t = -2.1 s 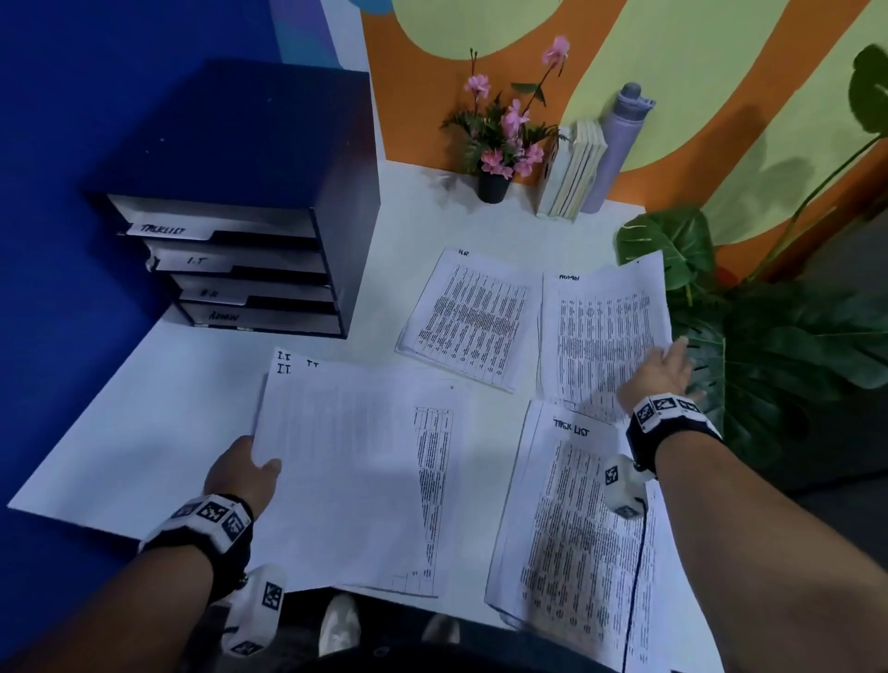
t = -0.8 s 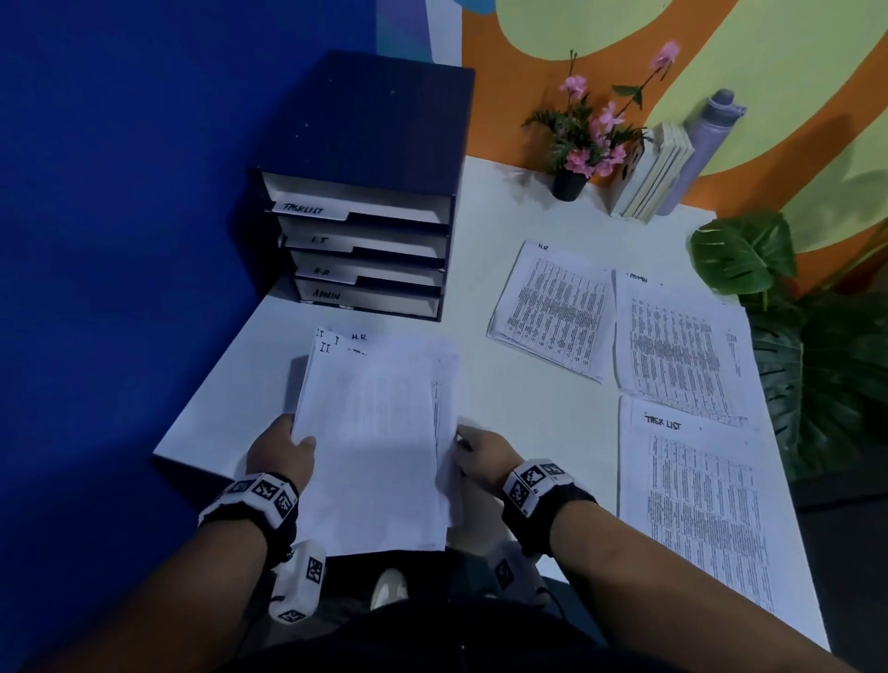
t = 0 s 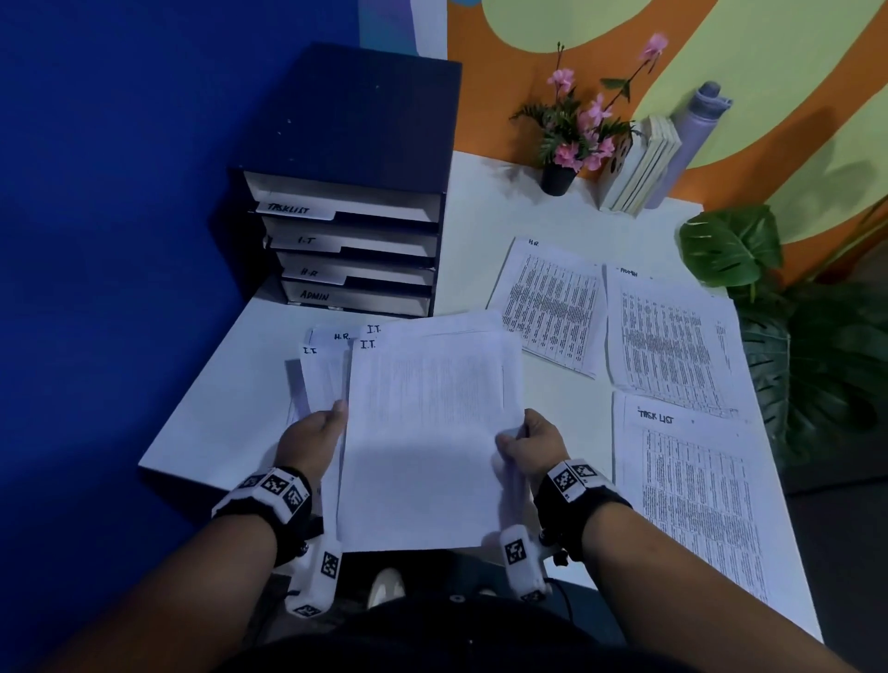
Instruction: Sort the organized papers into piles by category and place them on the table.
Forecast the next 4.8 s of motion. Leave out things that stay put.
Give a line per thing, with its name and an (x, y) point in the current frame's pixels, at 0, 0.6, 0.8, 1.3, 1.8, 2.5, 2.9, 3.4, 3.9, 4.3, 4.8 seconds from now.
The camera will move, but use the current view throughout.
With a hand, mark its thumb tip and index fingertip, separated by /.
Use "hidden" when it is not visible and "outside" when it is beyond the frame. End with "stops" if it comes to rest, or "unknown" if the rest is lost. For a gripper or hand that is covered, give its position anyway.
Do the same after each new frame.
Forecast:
stack of papers marked I.T.: (427, 437) (365, 418) (391, 392) (537, 384) (573, 467) (587, 480) (585, 471) (558, 431) stops
stack of papers marked Task List: (697, 493) (697, 493) (697, 493) (697, 493) (697, 493) (739, 517) (721, 491) stops
mixed stack of printed papers: (316, 389) (316, 389) (316, 389) (316, 389) (316, 389) (316, 389) (316, 389) (370, 417) (378, 441) (391, 452) (406, 398)
left hand: (347, 406)/(349, 420) (339, 415)/(330, 418) (325, 383)/(325, 360) (424, 364)/(414, 300) (486, 434)/(485, 431) (495, 445)/(502, 400) (514, 491)/(526, 455) (394, 432)/(382, 388) (364, 461)/(328, 419) (331, 441)/(317, 434) (350, 405)/(339, 407)
right hand: (505, 443)/(518, 438) (531, 430)/(538, 436) (579, 432)/(584, 426) (665, 420)/(663, 419) (669, 463)/(670, 462) (757, 513)/(765, 465) (654, 531)/(647, 471) (581, 443)/(581, 427) (465, 453)/(464, 446) (464, 459)/(458, 457) (462, 408)/(483, 413)

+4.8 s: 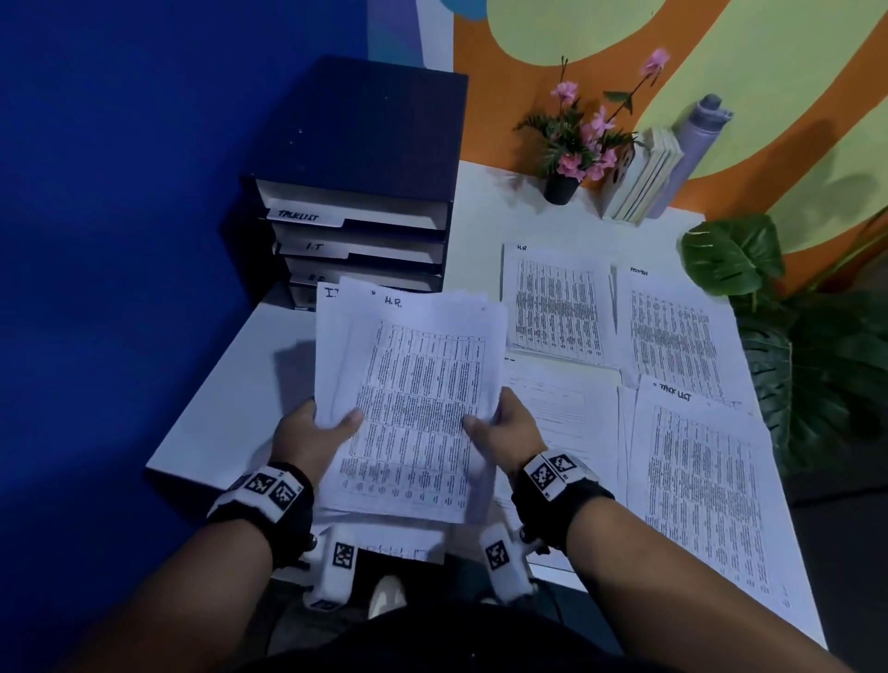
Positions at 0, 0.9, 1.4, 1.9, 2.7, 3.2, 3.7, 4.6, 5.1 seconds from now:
stack of papers marked I.T.: (566, 416) (566, 416) (566, 416) (566, 416) (545, 457) (593, 414) (593, 414) (612, 466) (721, 560)
mixed stack of printed papers: (412, 402) (351, 400) (351, 400) (351, 400) (378, 454) (352, 390) (368, 397) (448, 339) (514, 366)
left hand: (357, 409)/(346, 411) (428, 394)/(427, 383) (351, 417)/(352, 408) (391, 429)/(389, 418) (320, 458)/(296, 424) (297, 403)/(290, 399) (347, 409)/(344, 402) (378, 343)/(373, 343) (460, 357)/(463, 361)
right hand: (468, 413)/(488, 418) (568, 391)/(571, 387) (659, 365)/(645, 340) (562, 353)/(572, 334) (552, 420)/(551, 399) (446, 408)/(453, 387) (527, 405)/(540, 420) (553, 416)/(581, 380) (660, 418)/(662, 425)

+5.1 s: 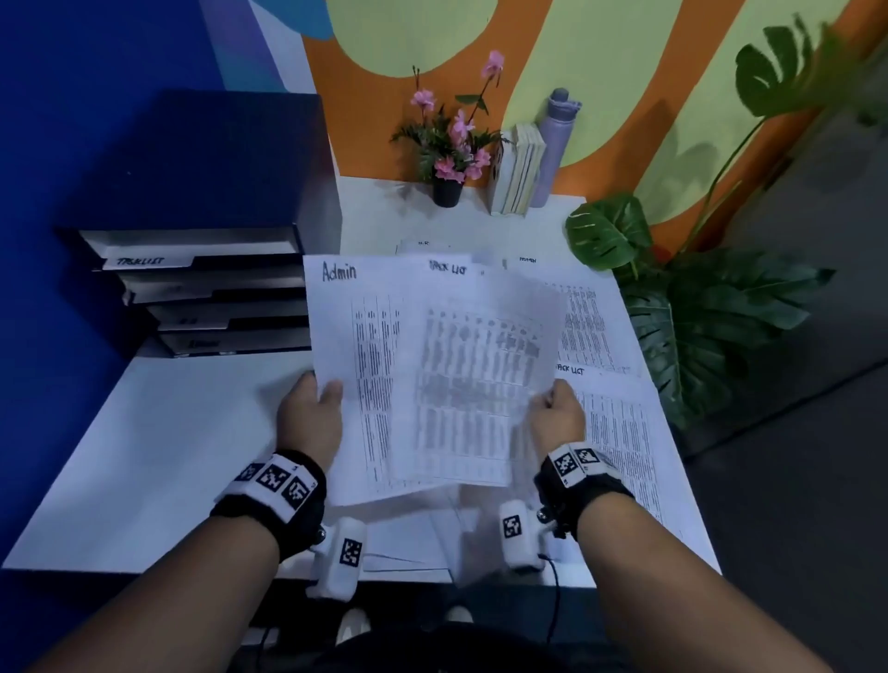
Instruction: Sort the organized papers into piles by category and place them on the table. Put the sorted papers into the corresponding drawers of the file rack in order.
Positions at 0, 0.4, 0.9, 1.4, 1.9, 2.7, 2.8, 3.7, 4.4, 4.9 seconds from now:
stack of papers marked I.T.: (451, 534) (451, 534) (451, 534) (498, 464) (467, 478) (449, 472) (456, 465) (477, 443) (398, 363) (296, 399)
mixed stack of printed papers: (382, 377) (449, 437) (404, 446) (398, 445) (361, 429) (539, 326) (553, 333) hidden hidden hidden
left hand: (331, 378)/(339, 380) (379, 427)/(374, 426) (336, 457)/(341, 464) (330, 457)/(335, 464) (296, 434)/(305, 429) (386, 455)/(351, 427) (392, 467)/(347, 432) (384, 456)/(364, 413) (348, 380)/(327, 343) (366, 383)/(333, 348)
right hand: (544, 398)/(543, 405) (683, 460)/(682, 444) (534, 436)/(537, 427) (503, 480)/(494, 433) (472, 427)/(472, 415) (579, 378)/(597, 357) (607, 377)/(632, 354) (576, 369)/(573, 352) (469, 378)/(488, 327) (456, 385)/(464, 354)

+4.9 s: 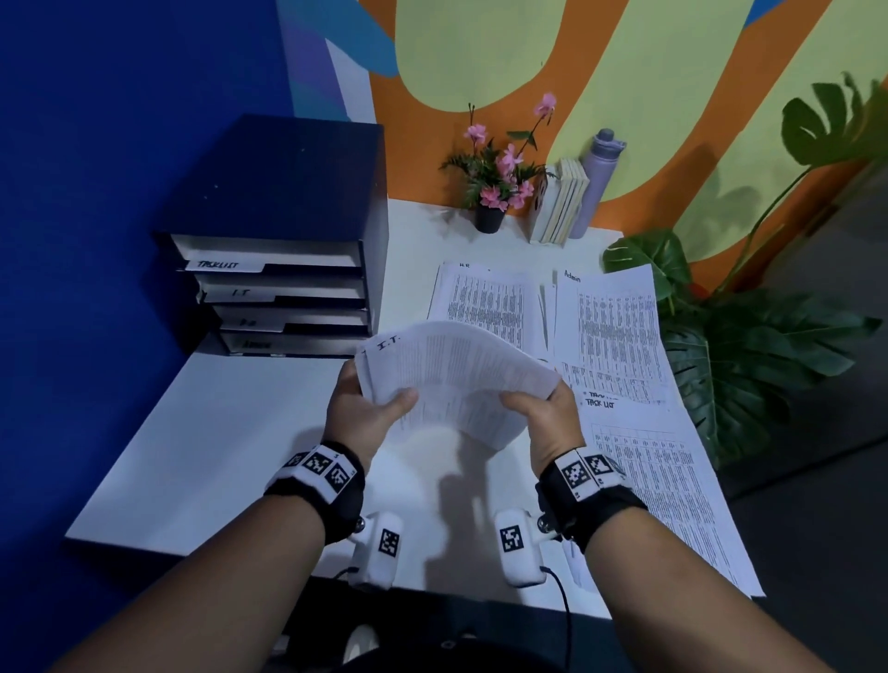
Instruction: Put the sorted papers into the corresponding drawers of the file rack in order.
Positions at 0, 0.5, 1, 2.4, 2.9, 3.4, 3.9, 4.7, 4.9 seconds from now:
stack of papers marked I.T.: (455, 382) (449, 379) (351, 419) hidden hidden hidden hidden hidden hidden
stack of papers marked Task List: (659, 486) (659, 486) (659, 486) (659, 486) (624, 493) (543, 524) (474, 446) (437, 385) (430, 384)
left hand: (416, 393)/(387, 357) (397, 381)/(393, 363) (287, 444)/(297, 420) (258, 306)/(251, 286) (393, 453)/(390, 436) (463, 485)/(457, 464) (421, 436)/(388, 414) (382, 379)/(371, 339) (369, 381)/(366, 355)
right hand: (503, 401)/(513, 372) (488, 395)/(495, 369) (401, 378)/(397, 375) (406, 348)/(405, 327) (651, 469)/(675, 452) (606, 516)/(634, 486) (537, 428)/(535, 422) (490, 390)/(496, 360) (478, 389)/(476, 365)

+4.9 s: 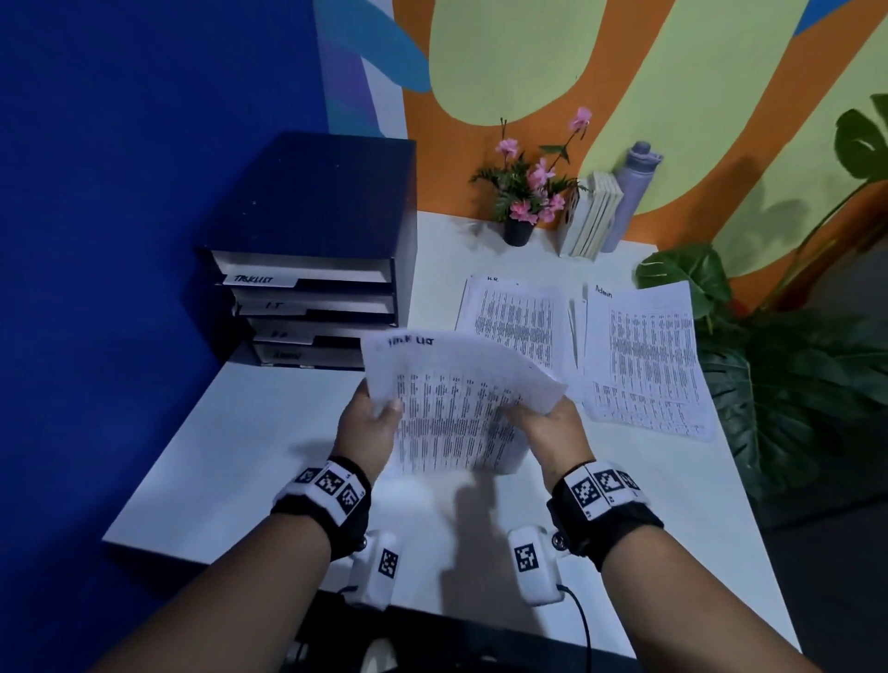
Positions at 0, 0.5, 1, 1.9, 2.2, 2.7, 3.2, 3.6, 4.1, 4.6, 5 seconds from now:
stack of papers marked Task List: (458, 402) (333, 406) (297, 323) hidden hidden hidden hidden hidden hidden hidden hidden
stack of papers marked Admin: (645, 358) (645, 358) (645, 358) (645, 358) (645, 358) (643, 354) (618, 396) (600, 467) (569, 415) (468, 301) (446, 396)
stack of papers marked H.R.: (516, 319) (516, 319) (516, 319) (516, 319) (516, 319) (525, 335) (504, 380) (465, 437) (437, 477) (419, 518) (419, 518)
left hand: (397, 400)/(395, 373) (274, 419)/(281, 399) (217, 361)/(229, 347) (366, 331)/(372, 320) (460, 365)/(452, 349) (501, 392)/(495, 369) (467, 442)/(465, 420) (423, 471)/(407, 443) (380, 509)/(376, 478) (413, 361)/(404, 345) (388, 392)/(383, 351)
right hand: (508, 412)/(506, 387) (402, 366)/(398, 364) (360, 307)/(357, 311) (539, 388)/(544, 377) (625, 407)/(639, 393) (644, 411)/(649, 383) (616, 465)/(614, 457) (631, 484)/(660, 457) (626, 452)/(624, 449) (544, 373)/(553, 361) (493, 407)/(522, 366)

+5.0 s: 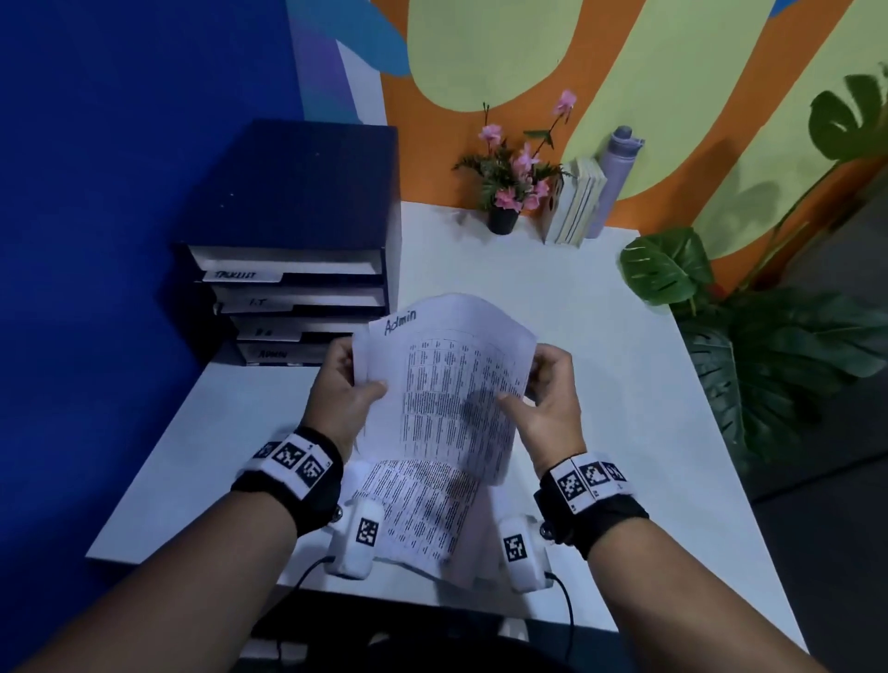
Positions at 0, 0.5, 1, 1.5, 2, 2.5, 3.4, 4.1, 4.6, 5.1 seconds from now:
stack of papers marked Admin: (444, 389) (443, 400) (375, 455) (307, 426) (322, 382) hidden hidden hidden hidden hidden
stack of papers marked H.R.: (423, 516) (423, 516) (423, 516) (423, 516) (423, 516) (423, 516) (409, 387) (414, 390) (354, 454) (309, 398)
left hand: (385, 387)/(378, 345) (381, 391)/(376, 352) (315, 450)/(313, 436) (229, 497)/(250, 480) (253, 400)/(261, 391) (289, 354)/(282, 349) (360, 392)/(351, 378) (351, 374)/(345, 357) (293, 428)/(296, 401) (247, 466)/(263, 450)
right hand: (496, 397)/(523, 354) (484, 414)/(489, 371) (424, 425)/(431, 431) (354, 407)/(374, 411) (363, 386)/(371, 374) (438, 400)/(427, 387) (476, 383)/(474, 359) (477, 389)/(481, 336) (426, 418)/(436, 419) (380, 376)/(383, 375)

